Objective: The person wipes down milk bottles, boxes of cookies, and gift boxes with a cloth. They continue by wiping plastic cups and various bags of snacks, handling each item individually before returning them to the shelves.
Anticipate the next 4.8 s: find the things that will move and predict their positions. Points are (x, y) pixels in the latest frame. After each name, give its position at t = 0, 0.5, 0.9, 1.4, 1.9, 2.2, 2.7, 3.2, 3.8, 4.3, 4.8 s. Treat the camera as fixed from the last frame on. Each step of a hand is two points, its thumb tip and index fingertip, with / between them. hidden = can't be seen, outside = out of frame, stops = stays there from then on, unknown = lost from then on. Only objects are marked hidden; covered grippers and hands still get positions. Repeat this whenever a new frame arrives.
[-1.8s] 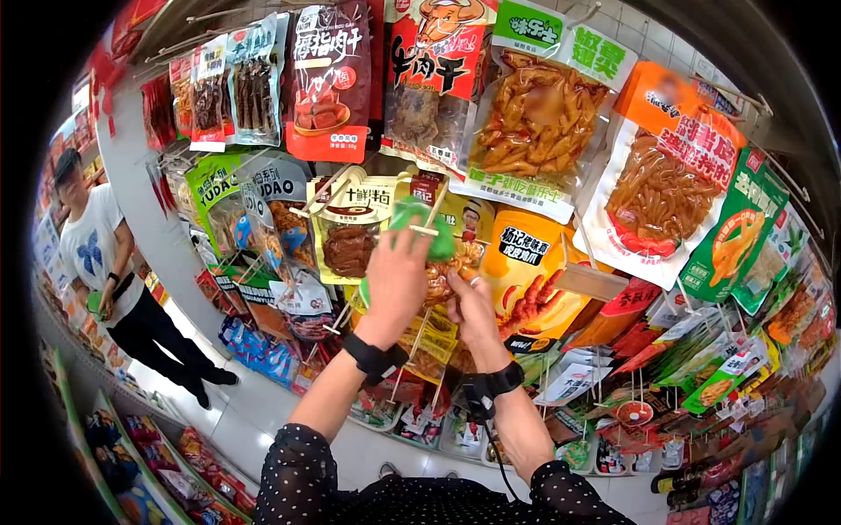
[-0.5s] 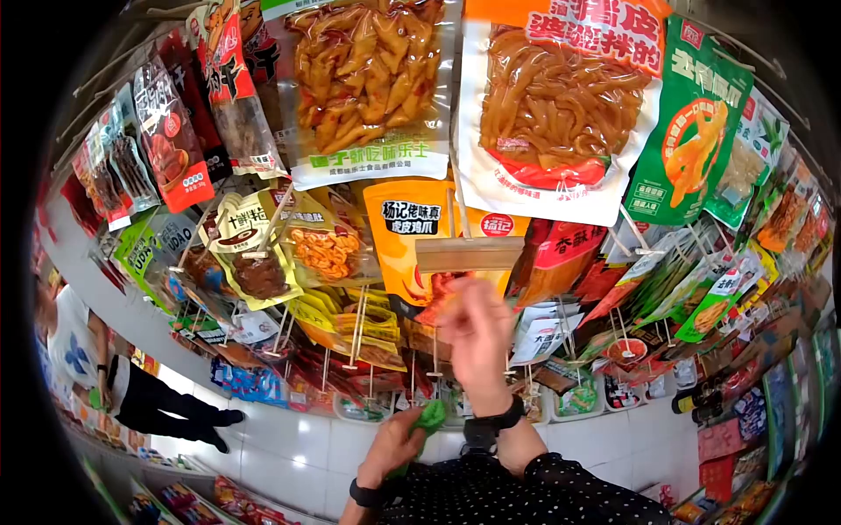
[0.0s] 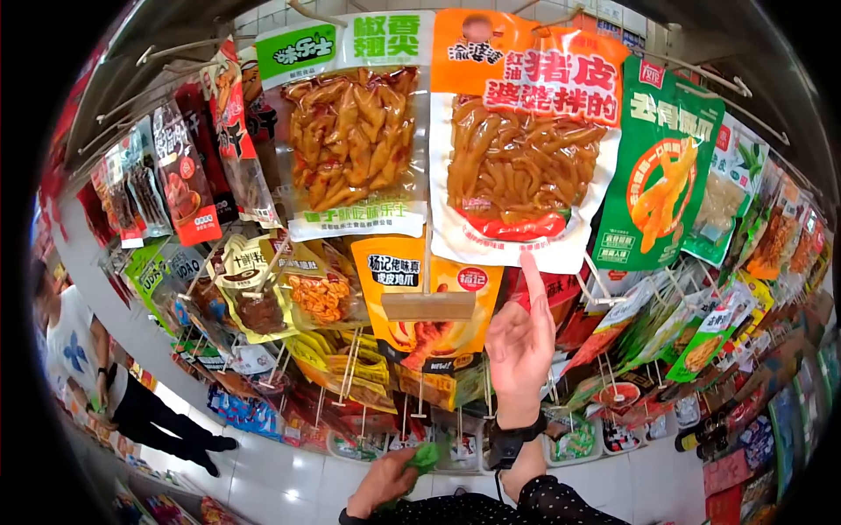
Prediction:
green cleaning cloth: (422, 459) (434, 457) (436, 468) (394, 472) (286, 494) (260, 495) (252, 460) (245, 310) (242, 331) (222, 380) (189, 379)
left hand: (414, 472)/(421, 453) (428, 471)/(428, 451) (427, 479)/(431, 464) (386, 487)/(390, 462) (282, 506)/(282, 486) (257, 506)/(257, 488) (249, 472)/(251, 455) (250, 339)/(247, 307) (252, 359)/(239, 327) (220, 395)/(223, 375) (186, 392)/(189, 375)
right hand: (544, 298)/(529, 260) (494, 312)/(476, 321) (460, 329)/(456, 359) (382, 371)/(368, 357) (282, 351)/(293, 340) (276, 333)/(289, 330) (272, 342)/(276, 332) (271, 344)/(284, 328) (279, 331)/(285, 323) (269, 331)/(280, 335) (203, 339)/(213, 320)

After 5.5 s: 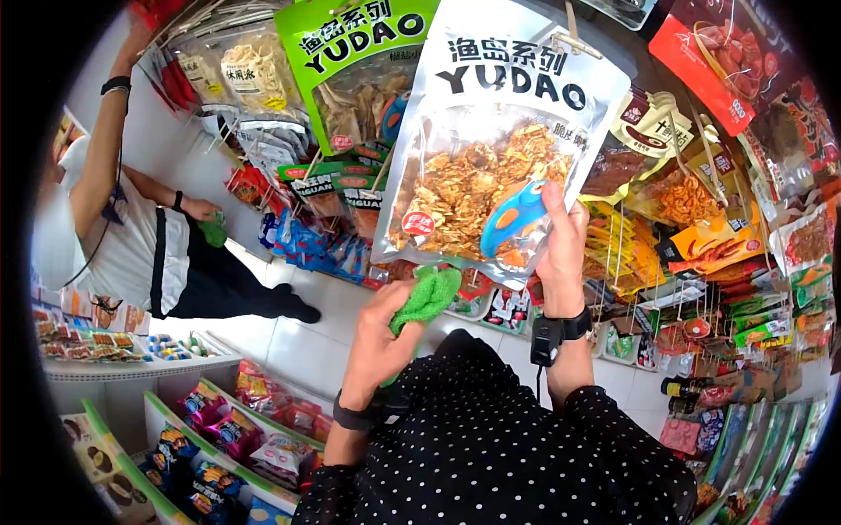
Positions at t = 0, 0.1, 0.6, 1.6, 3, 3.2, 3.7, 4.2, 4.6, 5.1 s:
green cleaning cloth: (428, 295) (423, 305) (401, 285) (392, 283) (507, 270) (484, 295) (457, 298) (455, 301) (458, 305) (463, 308)
silver YUDAO snack bag: (497, 144) (491, 154) (511, 148) (510, 138) (512, 135) (512, 136) (501, 151) (501, 152) (500, 154) (521, 148)
left hand: (417, 322)/(426, 289) (420, 328)/(422, 298) (396, 283)/(393, 261) (400, 295)/(388, 265) (490, 313)/(523, 273) (469, 327)/(493, 289) (446, 320)/(454, 270) (442, 320)/(430, 249) (444, 322)/(437, 251) (453, 329)/(462, 289)

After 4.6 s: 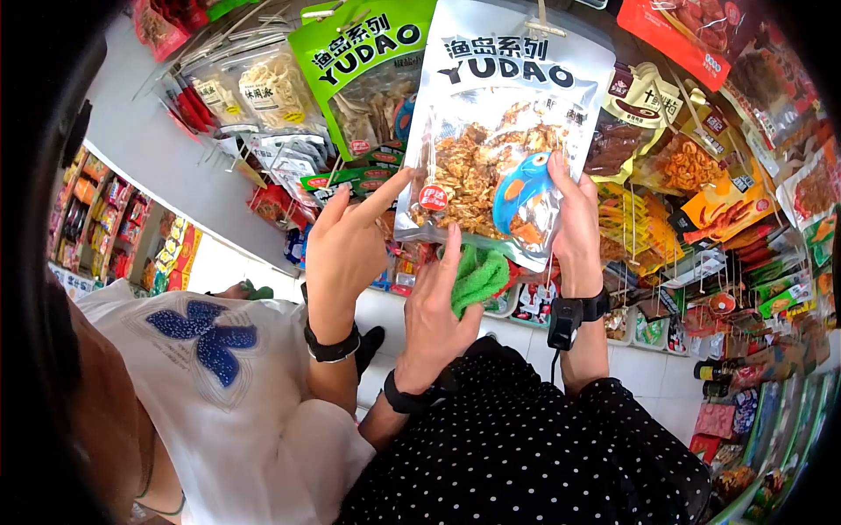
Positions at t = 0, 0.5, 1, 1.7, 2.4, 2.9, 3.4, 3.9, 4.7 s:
green cleaning cloth: (478, 277) (482, 279) (554, 154) (497, 208) (519, 235) (543, 265) (547, 277) (546, 289) (531, 318)
silver YUDAO snack bag: (499, 135) (518, 128) (535, 107) (523, 87) (517, 94) stops
bright yellow snack packet: hidden hidden hidden hidden (598, 197) (598, 197) (598, 197) (598, 197) (559, 210)
left hand: (467, 296)/(454, 227) (475, 300)/(480, 261) (550, 196)/(574, 155) (499, 233)/(491, 200) (519, 253)/(520, 227) (540, 282)/(547, 257) (541, 294)/(547, 268) (542, 304)/(544, 280) (534, 323)/(531, 309)
right hand: (556, 153)/(539, 153) (552, 157)/(535, 163) (564, 145)/(550, 151) (555, 121)/(543, 129) (575, 181)/(577, 155) (609, 202)/(604, 190) (618, 212)/(608, 228) (605, 233)/(593, 231) (547, 238)/(555, 238)

